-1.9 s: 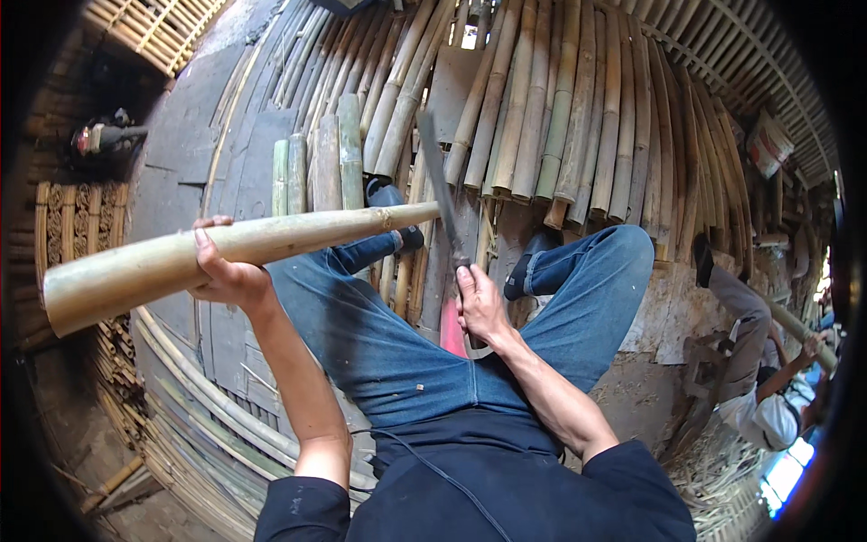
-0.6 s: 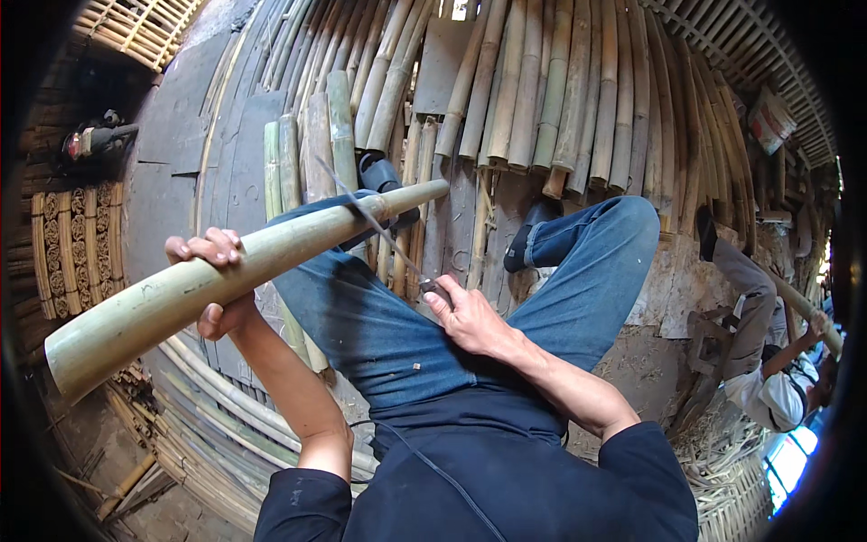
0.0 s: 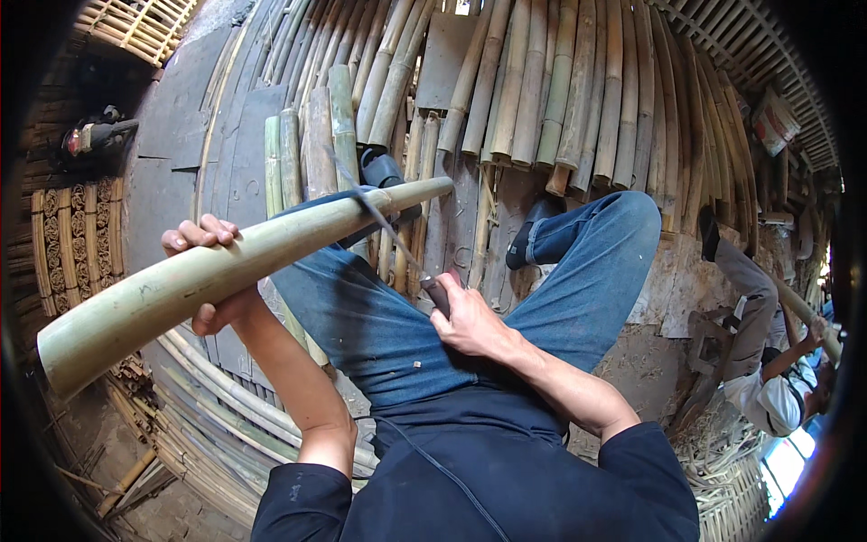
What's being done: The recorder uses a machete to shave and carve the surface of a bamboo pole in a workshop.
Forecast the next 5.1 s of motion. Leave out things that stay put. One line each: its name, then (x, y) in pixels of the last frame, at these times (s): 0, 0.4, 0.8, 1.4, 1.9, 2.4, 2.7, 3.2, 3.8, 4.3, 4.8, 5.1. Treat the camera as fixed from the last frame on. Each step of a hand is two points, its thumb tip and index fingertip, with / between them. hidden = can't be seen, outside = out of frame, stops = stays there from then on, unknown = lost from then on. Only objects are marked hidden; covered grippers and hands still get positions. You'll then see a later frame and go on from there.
machete: (387, 228) (418, 211) (390, 227) (475, 206) (499, 218) (442, 203) (420, 206) (413, 220) (394, 237) (395, 230) (404, 226) (412, 226)
pale green bamboo pole: (264, 252) (265, 236) (268, 226) (253, 207) (248, 217) (242, 231) (271, 249) (292, 272) (275, 267) (292, 267) (295, 265) (287, 267)
left hand: (207, 315)/(186, 245) (195, 278)/(180, 222) (191, 286)/(178, 219) (202, 253)/(194, 172) (199, 265)/(191, 188) (218, 277)/(195, 198) (239, 326)/(218, 234) (239, 340)/(213, 285) (216, 307)/(198, 275) (247, 334)/(207, 276) (235, 337)/(210, 278) (240, 346)/(214, 279)
right hand: (437, 307)/(441, 286) (441, 283)/(446, 258) (432, 310)/(434, 285) (519, 330)/(518, 311) (505, 252)/(516, 221) (453, 223)/(456, 207) (443, 249)/(429, 202) (438, 259)/(419, 216) (427, 276)/(407, 237) (426, 269)/(408, 230) (428, 267)/(414, 226) (437, 266)/(420, 227)

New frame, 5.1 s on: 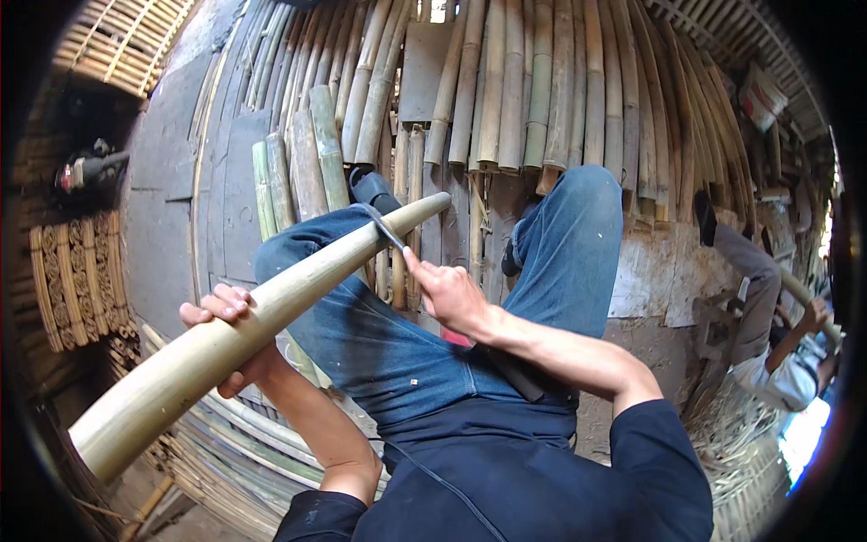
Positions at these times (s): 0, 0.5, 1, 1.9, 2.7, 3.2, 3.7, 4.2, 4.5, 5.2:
machete: (401, 247) (379, 259) (378, 253) (391, 247) (410, 235) (425, 237) (467, 274) (465, 282) (466, 280) (477, 306)
pale green bamboo pole: (278, 304) (283, 314) (280, 314) (275, 312) (284, 313) (279, 310) (233, 305) (272, 253) (297, 258) (275, 187)
left hand: (240, 383)/(210, 321) (238, 407)/(210, 328) (230, 405)/(212, 331) (225, 413)/(228, 319) (228, 417)/(241, 320) (231, 389)/(254, 306) (172, 384)/(172, 362) (264, 338)/(277, 328) (292, 324)/(306, 318) (274, 171)/(283, 169)
right hand: (429, 284)/(408, 247) (416, 298)/(392, 261) (410, 287)/(388, 250) (421, 283)/(400, 248) (431, 271)/(415, 236) (442, 264)/(431, 235) (456, 259)/(448, 234) (456, 273)/(446, 250) (460, 272)/(452, 251) (461, 285)/(463, 276)

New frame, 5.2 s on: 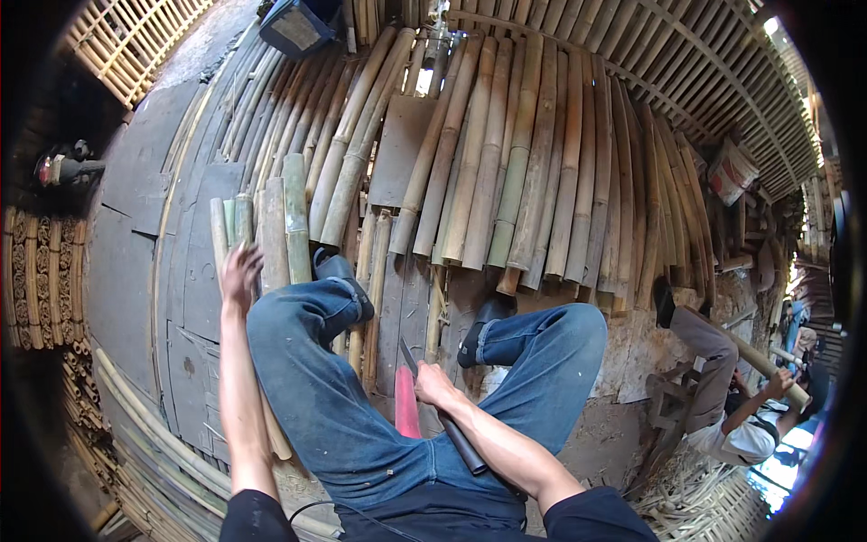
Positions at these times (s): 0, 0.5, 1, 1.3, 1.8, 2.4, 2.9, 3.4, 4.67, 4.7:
machete: (433, 400) (449, 466) (443, 468) (440, 469) (421, 415) (447, 408) (447, 408) (441, 385) (474, 353) (469, 354)
grey-tan bamboo pole: (492, 149) (492, 149) (490, 145) (488, 143) (416, 156) (275, 492) (266, 508) (252, 522) (216, 301) (217, 302)
left hand: (243, 249)/(252, 245) (473, 239)/(448, 219) (478, 259)/(460, 234) (471, 257)/(448, 229) (296, 242)/(320, 232) unknown
right hand: (419, 380)/(421, 370) (408, 393)/(408, 388) (395, 397)/(397, 393) (392, 395)/(397, 381) (402, 377)/(401, 375) (428, 387)/(429, 383) (435, 388)/(434, 381) (435, 387)/(438, 378) (469, 401)/(463, 401) (469, 402)/(460, 400)

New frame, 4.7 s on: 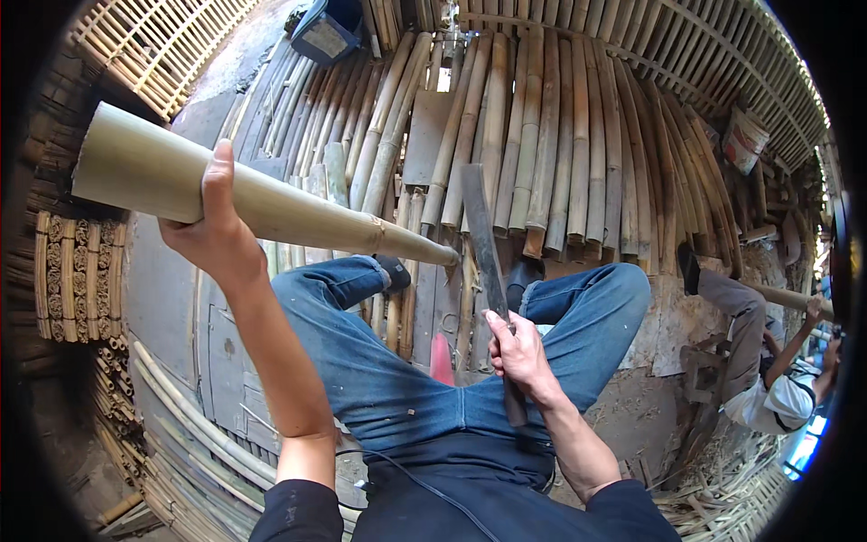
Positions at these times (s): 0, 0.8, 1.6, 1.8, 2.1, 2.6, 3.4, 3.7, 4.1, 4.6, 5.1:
machete: (489, 271) (383, 212) (480, 194) (443, 252) (529, 180) (497, 171) (411, 263) (407, 181) (391, 241) (449, 263) (407, 262)
grey-tan bamboo pole: (274, 209) (265, 205) (264, 183) (264, 210) (255, 193) (253, 215) (254, 228) (253, 228) (259, 224) (251, 237) (263, 236)
left hand: (222, 149)/(206, 148) (228, 144)/(186, 158) (227, 153)/(183, 148) (210, 188)/(177, 168) (219, 176)/(178, 161) (208, 196)/(169, 183) (198, 204)/(170, 187) (193, 198)/(157, 199) (200, 184)/(167, 192) (187, 199)/(154, 208) (207, 203)/(164, 210)
right hand: (491, 316)/(485, 322) (442, 295)/(432, 275) (484, 303)/(463, 276) (469, 289)/(467, 316) (507, 296)/(470, 273) (514, 286)/(481, 271) (451, 321)/(449, 310) (467, 318)/(453, 290) (450, 318)/(448, 301) (473, 299)/(476, 326) (453, 321)/(452, 319)

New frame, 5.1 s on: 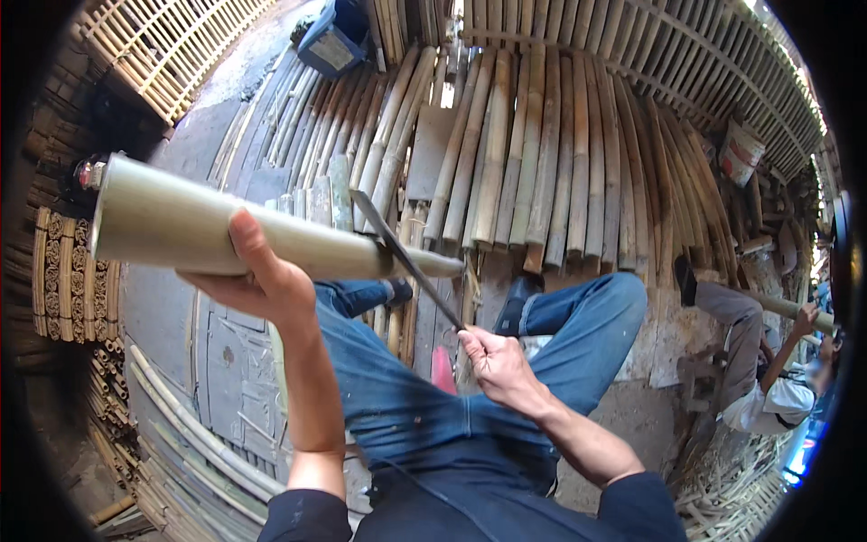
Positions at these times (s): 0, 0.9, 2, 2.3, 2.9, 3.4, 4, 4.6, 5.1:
machete: (417, 274) (518, 192) (436, 253) (445, 194) (437, 182) (402, 241) (452, 240) (466, 300) (477, 291)
grey-tan bamboo pole: (287, 244) (293, 236) (296, 244) (303, 256) (299, 256) (300, 267) (297, 258) (290, 264) (298, 256)
left hand: (236, 208)/(185, 213) (264, 194)/(198, 202) (261, 214)/(197, 214) (252, 216)/(191, 222) (251, 221)/(189, 225) (235, 228)/(180, 235) (226, 244)/(190, 223) (190, 244)/(184, 232) (195, 232)/(195, 222)
right hand: (461, 330)/(460, 330) (498, 318)/(480, 293) (484, 329)/(479, 317) (498, 305)/(484, 291) (491, 317)/(479, 292) (457, 320)/(453, 300) (492, 318)/(486, 316) (463, 334)/(468, 347) (477, 294)/(474, 301)

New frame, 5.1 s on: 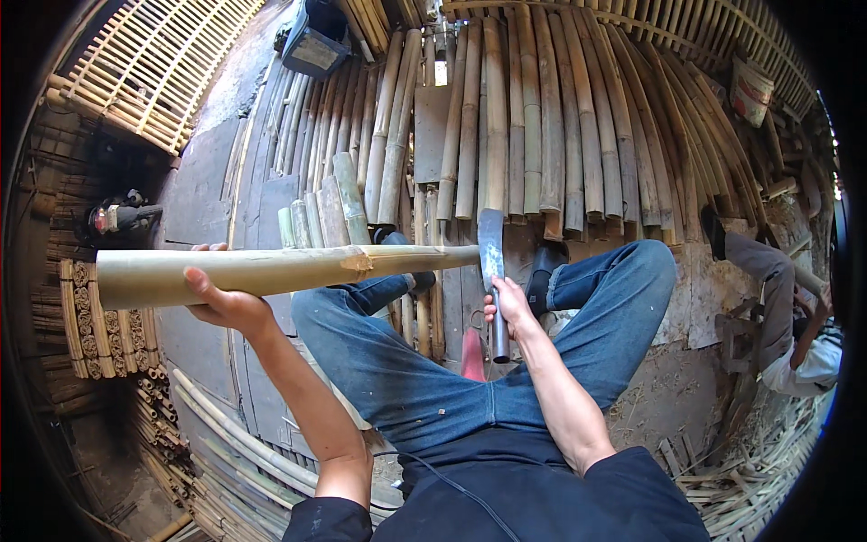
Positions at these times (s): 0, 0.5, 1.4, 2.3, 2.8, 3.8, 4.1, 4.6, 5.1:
machete: (493, 271) (465, 279) (507, 243) (468, 296) (486, 285) (500, 229) (445, 253) (486, 260) (455, 258)
grey-tan bamboo pole: (291, 268) (299, 272) (302, 269) (305, 283) (305, 282) (297, 298) (301, 281) (300, 276) (311, 282)
left hand: (186, 267)/(192, 254) (182, 275)/(192, 263) (194, 260)/(195, 253) (195, 266)/(191, 274) (200, 257)/(191, 277) (217, 304)/(194, 320) (249, 261)/(193, 298) (241, 254)/(192, 291) (219, 277)/(189, 294)
right hand: (493, 274)/(492, 282) (468, 290)/(472, 294) (496, 269)/(499, 272) (471, 311)/(473, 314) (489, 297)/(492, 301) (502, 285)/(500, 293) (474, 292)/(479, 278) (492, 280)/(498, 281) (472, 287)/(475, 280)

